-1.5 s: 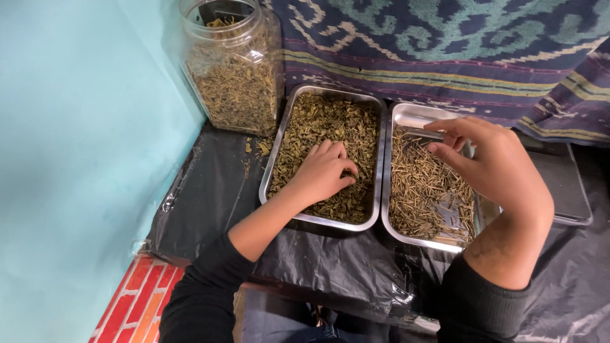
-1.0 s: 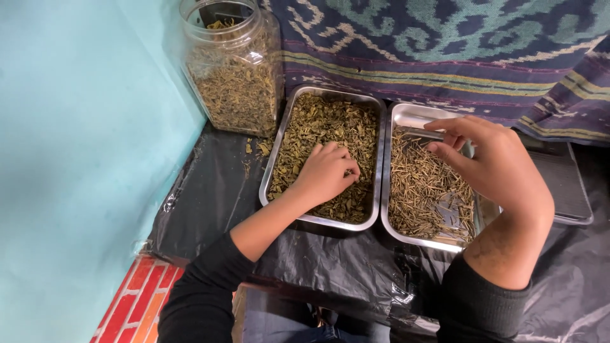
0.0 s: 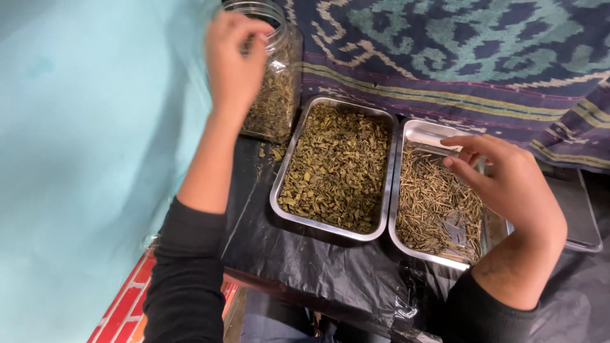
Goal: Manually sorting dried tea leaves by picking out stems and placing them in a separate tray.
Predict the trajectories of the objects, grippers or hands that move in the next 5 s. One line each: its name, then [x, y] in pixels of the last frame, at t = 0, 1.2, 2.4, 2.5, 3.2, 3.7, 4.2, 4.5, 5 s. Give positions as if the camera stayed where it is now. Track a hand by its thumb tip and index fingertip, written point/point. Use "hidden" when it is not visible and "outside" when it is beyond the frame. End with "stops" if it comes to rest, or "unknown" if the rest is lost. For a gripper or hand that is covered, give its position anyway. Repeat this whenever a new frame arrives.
left hand: [267, 38]/[274, 34] [346, 161]/[356, 153] [350, 178]/[351, 184] [346, 180]/[343, 192] [341, 177]/[349, 193] [340, 202]/[348, 202] [328, 206]/[342, 211] [338, 208]/[340, 207] [353, 186]/[348, 187]

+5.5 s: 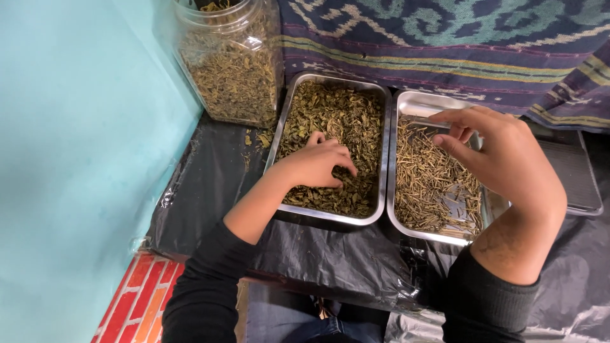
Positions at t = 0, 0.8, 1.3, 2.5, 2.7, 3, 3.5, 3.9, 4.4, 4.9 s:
thin brown tea stem: hidden hidden hidden [359, 159] [358, 155] [353, 157] [418, 154] [453, 151] [441, 148] hidden
left hand: [346, 190]/[356, 177] [308, 122]/[312, 121] [336, 165]/[341, 160] [356, 160]/[352, 156] [356, 154]/[350, 149] [357, 160]/[351, 152] [336, 157]/[338, 157] [333, 158]/[333, 156] [335, 159]/[336, 156] [355, 163]/[352, 157]
right hand: [435, 145]/[430, 121] [443, 143]/[438, 120] [443, 140]/[437, 122] [382, 163]/[380, 149] [362, 163]/[362, 156] [359, 163]/[359, 159] [420, 155]/[418, 159] [453, 149]/[458, 152] [444, 149]/[447, 150] [361, 164]/[361, 156]

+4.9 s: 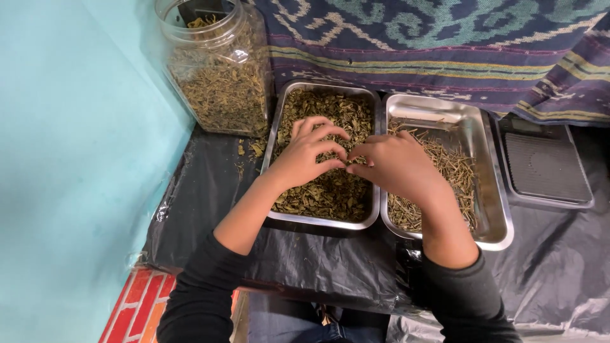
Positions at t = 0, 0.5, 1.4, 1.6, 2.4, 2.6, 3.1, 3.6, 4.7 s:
left hand: [346, 166]/[343, 161] [331, 162]/[336, 161] [338, 166]/[333, 165] [340, 156]/[334, 158] [342, 176]/[342, 177] [342, 178]/[337, 182] [344, 183]/[340, 190] [341, 155]/[341, 152] [330, 131]/[330, 131]
right hand: [351, 167]/[352, 159] [364, 167]/[366, 164] [367, 163]/[371, 150] [371, 163]/[374, 150] [378, 162]/[379, 147] [377, 161]/[377, 146] [379, 161]/[378, 146] [359, 181]/[359, 177] [345, 150]/[345, 151]

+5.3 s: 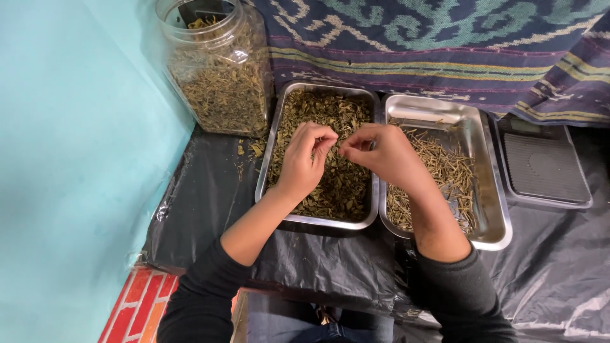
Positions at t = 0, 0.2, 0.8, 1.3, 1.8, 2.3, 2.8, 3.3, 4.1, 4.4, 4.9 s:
left hand: [335, 136]/[337, 138] [335, 138]/[336, 139] [318, 129]/[323, 123] [316, 191]/[331, 183] [327, 180]/[336, 174] [324, 158]/[337, 150] [308, 158]/[322, 149] [324, 177]/[339, 169] [287, 181]/[287, 185] [289, 192]/[298, 181] [314, 170]/[323, 168]
right hand: [341, 153]/[340, 150] [336, 156]/[335, 154] [404, 158]/[401, 156] [438, 138]/[443, 129] [437, 136]/[440, 126] [442, 145]/[444, 127] [439, 150]/[442, 127] stops

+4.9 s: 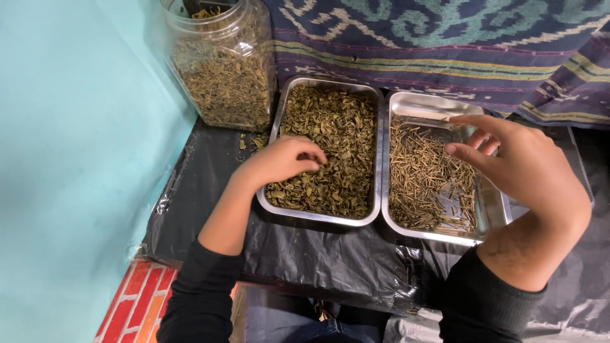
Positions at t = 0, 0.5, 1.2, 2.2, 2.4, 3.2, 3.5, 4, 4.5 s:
short brown tea stem: hidden hidden [311, 181] [407, 164] [427, 156] hidden hidden hidden hidden
thin brown tea stem: hidden hidden hidden hidden [343, 159] [352, 165] [356, 164] hidden hidden
left hand: [316, 167]/[325, 166] [303, 190]/[309, 187] [310, 179]/[308, 183] [340, 162]/[340, 157] [337, 165]/[342, 157] [350, 168]/[347, 159] [351, 164]/[346, 160] [308, 148]/[316, 140] [329, 154]/[326, 151]
right hand: [447, 151]/[447, 128] [449, 152]/[451, 126] [448, 153]/[450, 127] [409, 165]/[416, 173] [432, 157]/[438, 156] [382, 167]/[382, 153] [363, 168]/[365, 160] [453, 152]/[445, 134] [430, 155]/[431, 128]

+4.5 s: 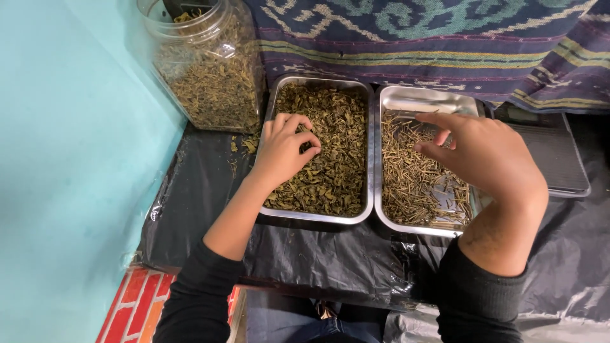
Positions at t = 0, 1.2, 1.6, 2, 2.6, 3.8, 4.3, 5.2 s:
left hand: [320, 151]/[317, 148] [301, 158]/[288, 159] [313, 155]/[310, 153] [313, 147]/[321, 143] [321, 167]/[331, 140] [308, 119]/[310, 106] unknown
right hand: [419, 148]/[420, 120] [439, 145]/[426, 133] [420, 149]/[414, 127] [416, 149]/[412, 127] [413, 152]/[409, 125] [411, 153]/[408, 124] [408, 154]/[406, 128] [407, 155]/[404, 128]

